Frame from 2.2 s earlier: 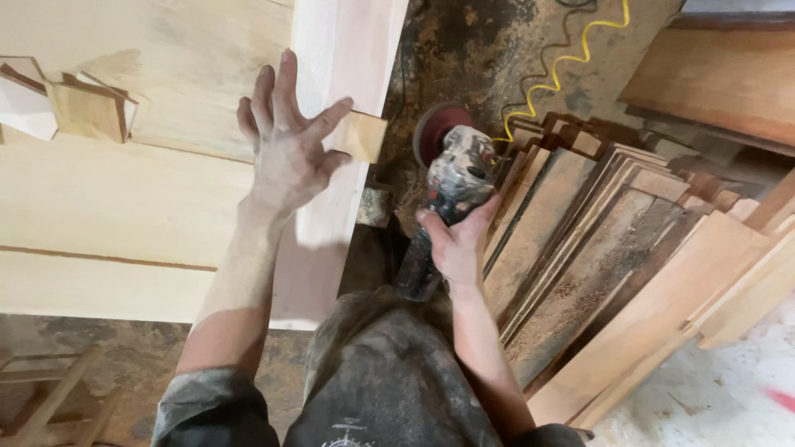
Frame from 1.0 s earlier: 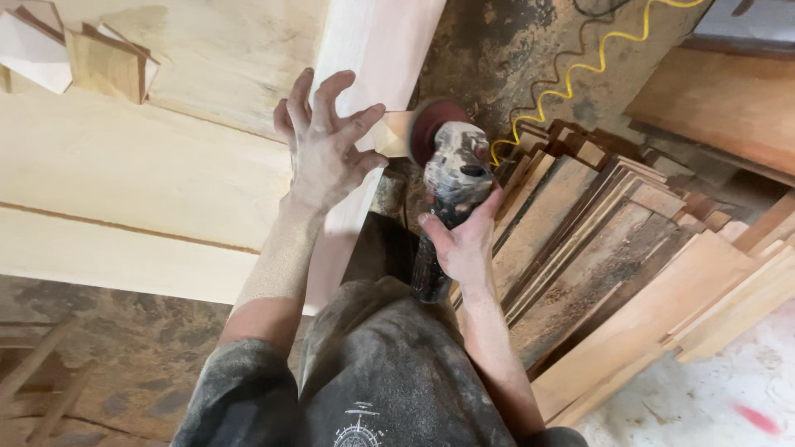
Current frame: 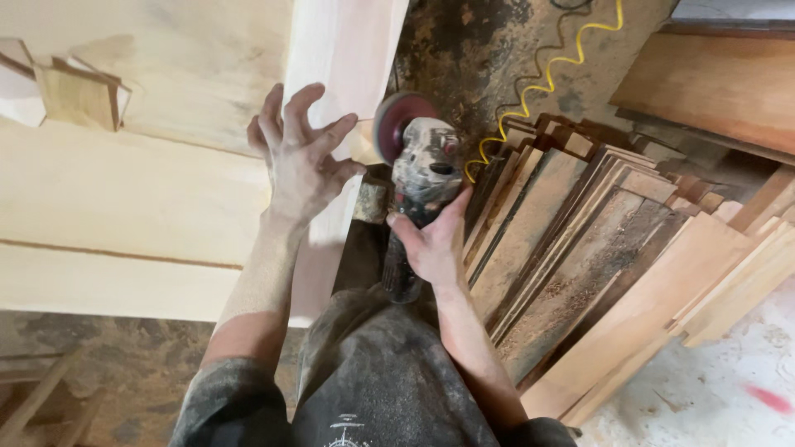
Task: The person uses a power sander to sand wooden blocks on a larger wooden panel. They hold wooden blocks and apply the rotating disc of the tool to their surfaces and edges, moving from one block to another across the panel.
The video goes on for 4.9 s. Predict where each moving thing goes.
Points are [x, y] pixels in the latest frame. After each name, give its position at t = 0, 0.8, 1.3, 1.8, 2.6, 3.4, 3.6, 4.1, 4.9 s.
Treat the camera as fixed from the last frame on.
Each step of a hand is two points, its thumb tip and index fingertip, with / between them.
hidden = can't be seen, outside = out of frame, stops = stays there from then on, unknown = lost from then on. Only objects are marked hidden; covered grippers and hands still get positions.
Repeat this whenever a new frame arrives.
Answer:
angle grinder with sanding disc: [425, 181] [457, 200] [429, 190] [427, 192] [445, 194] [460, 203] [456, 199] [434, 197] [433, 201]
pale tan pyramid wood block: [364, 142] [347, 141] [362, 152] [364, 151] [367, 150] [358, 149] [359, 147] [363, 152] [362, 153]
left hand: [364, 170]/[355, 125] [360, 159]/[315, 135] [356, 180]/[342, 136] [355, 178]/[342, 140] [355, 175]/[340, 143] [331, 165]/[328, 111] [368, 175]/[321, 137] [347, 181]/[340, 138] [344, 175]/[339, 141]
right hand: [396, 217]/[443, 171] [430, 224]/[486, 195] [404, 225]/[446, 180] [401, 225]/[441, 181] [418, 222]/[468, 184] [432, 227]/[486, 198] [429, 226]/[490, 200] [408, 230]/[454, 183] [406, 232]/[446, 191]

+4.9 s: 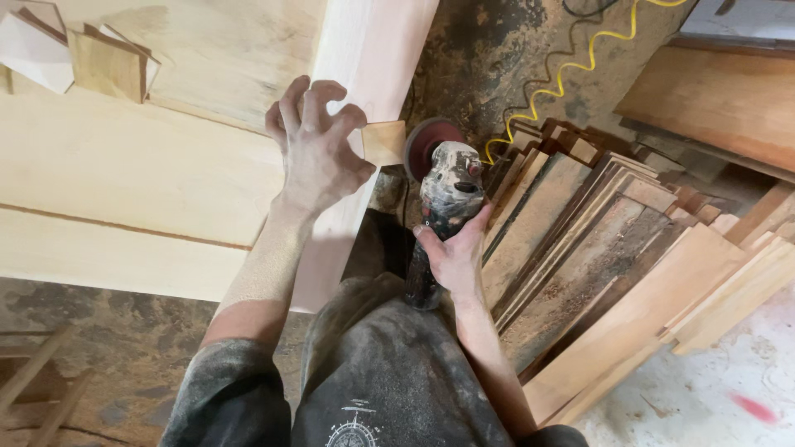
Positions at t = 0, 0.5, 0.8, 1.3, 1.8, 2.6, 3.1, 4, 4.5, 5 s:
angle grinder with sanding disc: [450, 196] [446, 197] [441, 191] [467, 192] [471, 220] [427, 199] [431, 191] [430, 179] [474, 165] [475, 193]
pale tan pyramid wood block: [384, 143] [385, 143] [383, 141] [384, 145] [373, 138] [375, 127] stops
right hand: [420, 225]/[463, 187] [418, 224]/[464, 191] [412, 222]/[462, 187] [441, 213]/[478, 182] [465, 236]/[456, 211] [427, 216]/[408, 207] [430, 208]/[415, 197] [430, 196]/[415, 185] [475, 183]/[456, 162] [472, 207]/[459, 188]

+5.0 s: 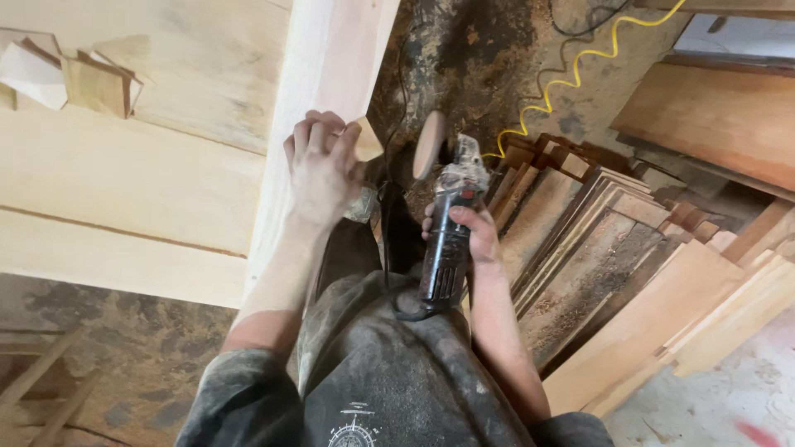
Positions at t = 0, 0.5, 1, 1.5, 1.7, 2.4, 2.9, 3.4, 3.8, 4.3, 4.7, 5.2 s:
angle grinder with sanding disc: [457, 199] [431, 200] [429, 191] [426, 191] [425, 197] [464, 176] [435, 196] [426, 198] [427, 192] [424, 196] [425, 203] [443, 168]
pale tan pyramid wood block: [364, 139] [369, 143] [371, 148] [370, 149] [371, 146] [363, 152] [364, 146] [371, 150] stops
left hand: [356, 162]/[356, 128] [359, 165]/[356, 132] [359, 169]/[357, 140] [359, 169]/[358, 139] [360, 168]/[358, 137] [339, 160]/[365, 148] [359, 165]/[356, 134] [362, 171]/[362, 140] [361, 172]/[363, 145] [362, 173]/[364, 145] [362, 173]/[364, 146] [353, 170]/[366, 145]
right hand: [454, 212]/[442, 195] [434, 215]/[417, 206] [430, 207]/[414, 199] [427, 207]/[411, 199] [426, 210]/[411, 202] [465, 191]/[444, 177] [437, 211]/[420, 202] [427, 212]/[410, 204] [429, 208]/[412, 201] [424, 208]/[408, 204] [425, 216]/[407, 212] [441, 186]/[424, 173]

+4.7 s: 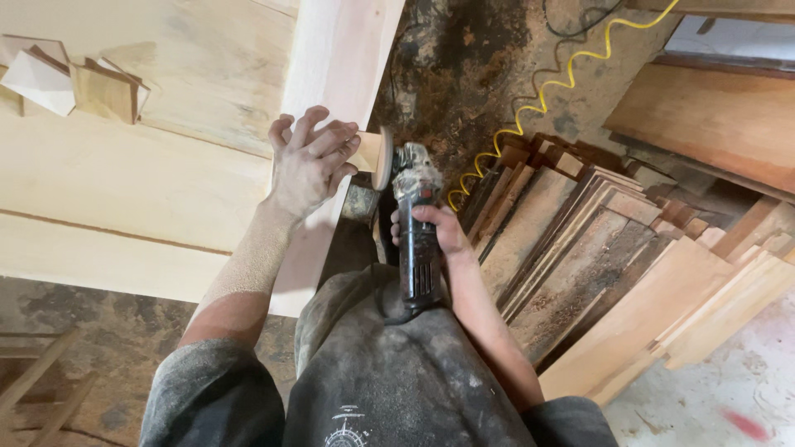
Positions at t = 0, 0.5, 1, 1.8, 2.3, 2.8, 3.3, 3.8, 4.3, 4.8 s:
angle grinder with sanding disc: [417, 199] [434, 164] [438, 186] [420, 189] [417, 193] [420, 187] [480, 215] [506, 216] [508, 173] [529, 104]
pale tan pyramid wood block: [364, 151] [365, 153] [369, 145] [356, 160] [359, 157] [359, 158] [292, 178] hidden outside outside
left hand: [353, 170]/[355, 143] [345, 167]/[356, 141] [352, 169]/[358, 128] [346, 168]/[354, 149] [349, 169]/[356, 147] [347, 167]/[357, 149] [345, 155]/[323, 129] [151, 259]/[201, 190] [211, 182]/[215, 147] [128, 163]/[108, 162]
right hand: [418, 211]/[400, 208] [433, 181]/[416, 169] [438, 203]/[422, 192] [419, 203]/[403, 199] [416, 206]/[402, 202] [417, 198]/[405, 191] [479, 229]/[456, 224] [511, 224]/[488, 200] [517, 179]/[486, 165] [537, 106]/[500, 109]

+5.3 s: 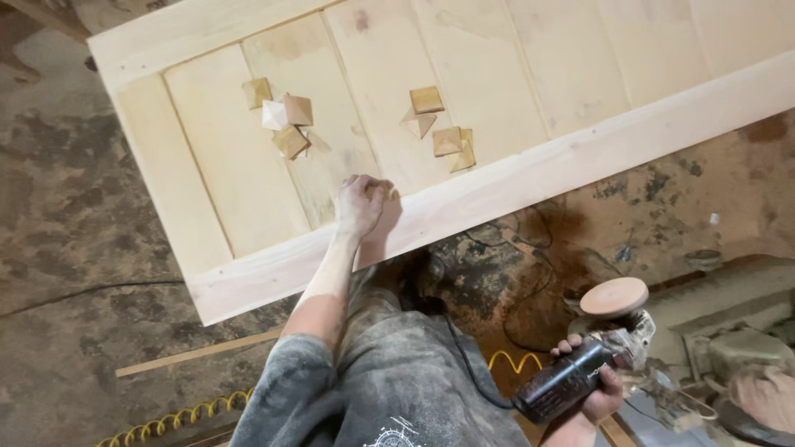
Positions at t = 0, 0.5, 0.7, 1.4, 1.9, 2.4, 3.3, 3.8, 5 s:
angle grinder with sanding disc: [599, 355] [579, 411] [568, 420] [626, 400] hidden hidden [489, 386] [457, 393] [452, 337]
yellowish pyramid wood block: [426, 99] [426, 99] [462, 79] [349, 274] [292, 393] [298, 424] [398, 262] [469, 270] [509, 283]
left hand: [380, 188]/[376, 186] [436, 129]/[417, 106] [444, 114]/[432, 102] [374, 260]/[365, 249] [357, 310]/[336, 293] [387, 324]/[371, 279] [382, 287]/[405, 264] [405, 285]/[434, 261] [432, 284]/[462, 266]
right hand: [604, 372]/[591, 335] outside/[565, 400] outside/[561, 399] [661, 440]/[599, 393] [489, 268]/[436, 255] [364, 241]/[318, 243] [502, 399]/[466, 355] [466, 411]/[443, 387] [449, 337]/[443, 329]

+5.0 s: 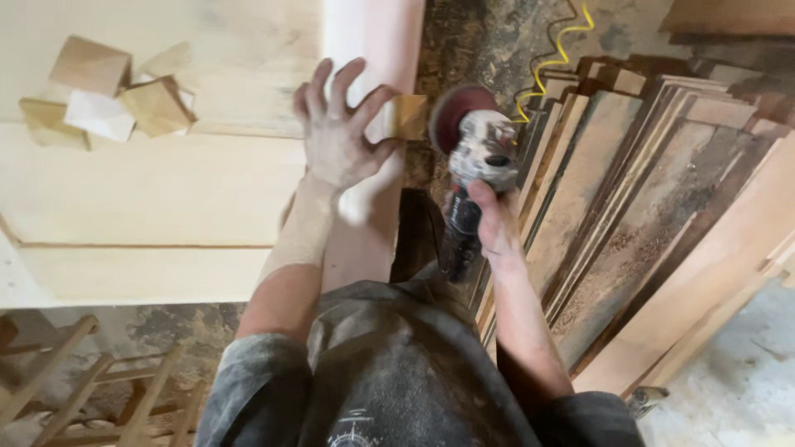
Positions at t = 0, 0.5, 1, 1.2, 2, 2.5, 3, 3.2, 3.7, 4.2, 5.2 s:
angle grinder with sanding disc: [478, 170] [460, 166] [457, 174] [467, 177] [480, 172] [465, 180] [468, 179] [463, 175] [459, 177] [479, 186] [476, 191]
yellowish pyramid wood block: [405, 117] [405, 116] [405, 117] [406, 117] [377, 118] [401, 130] [409, 128] [404, 125] [400, 126] [397, 129] [387, 131]
left hand: [400, 143]/[392, 91] [397, 145]/[393, 94] [396, 143]/[391, 94] [397, 142]/[391, 93] [362, 127]/[355, 73] [387, 149]/[386, 110] [395, 157]/[393, 111] [393, 153]/[392, 108] [389, 151]/[387, 109] [377, 145]/[387, 101] [380, 153]/[370, 116]
right hand: [471, 183]/[464, 168] [451, 179]/[445, 167] [447, 188]/[442, 174] [459, 184]/[450, 172] [479, 183]/[466, 170] [462, 194]/[450, 177] [464, 189]/[453, 178] [454, 190]/[445, 178] [455, 191]/[445, 176] [461, 199]/[463, 185] [495, 201]/[464, 184]

